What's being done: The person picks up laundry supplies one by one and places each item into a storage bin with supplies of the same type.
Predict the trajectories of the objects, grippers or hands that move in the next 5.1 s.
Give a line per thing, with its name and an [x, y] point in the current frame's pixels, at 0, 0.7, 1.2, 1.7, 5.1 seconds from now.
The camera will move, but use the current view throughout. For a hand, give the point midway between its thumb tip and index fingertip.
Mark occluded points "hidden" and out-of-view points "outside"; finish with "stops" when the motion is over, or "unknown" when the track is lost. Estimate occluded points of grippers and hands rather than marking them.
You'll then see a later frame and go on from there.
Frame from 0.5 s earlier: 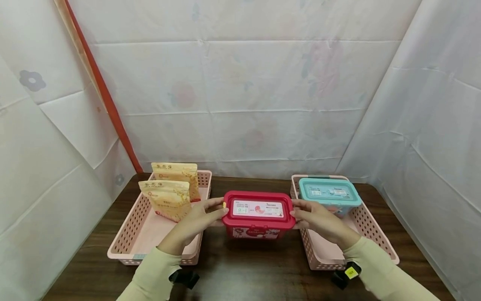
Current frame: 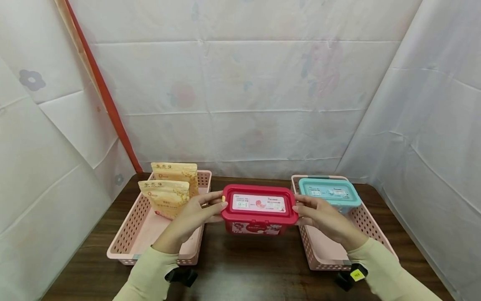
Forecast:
red laundry pod box: [259, 208] [262, 203] [272, 203] [289, 203] [346, 222]
left hand: [219, 200] [221, 193] [231, 193] [248, 194] [311, 214]
right hand: [288, 201] [292, 196] [302, 196] [319, 197] unknown

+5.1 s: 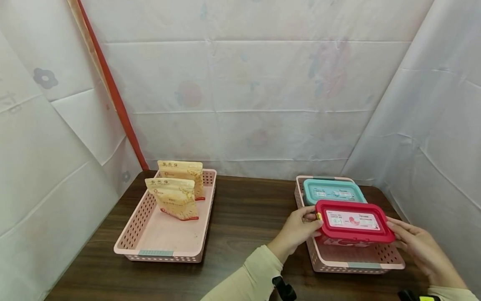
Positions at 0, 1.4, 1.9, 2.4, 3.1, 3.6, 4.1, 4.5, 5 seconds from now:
left hand: [316, 215] [312, 221] [311, 220] [311, 220] [314, 217] [312, 216] [304, 211] [290, 203] [268, 192]

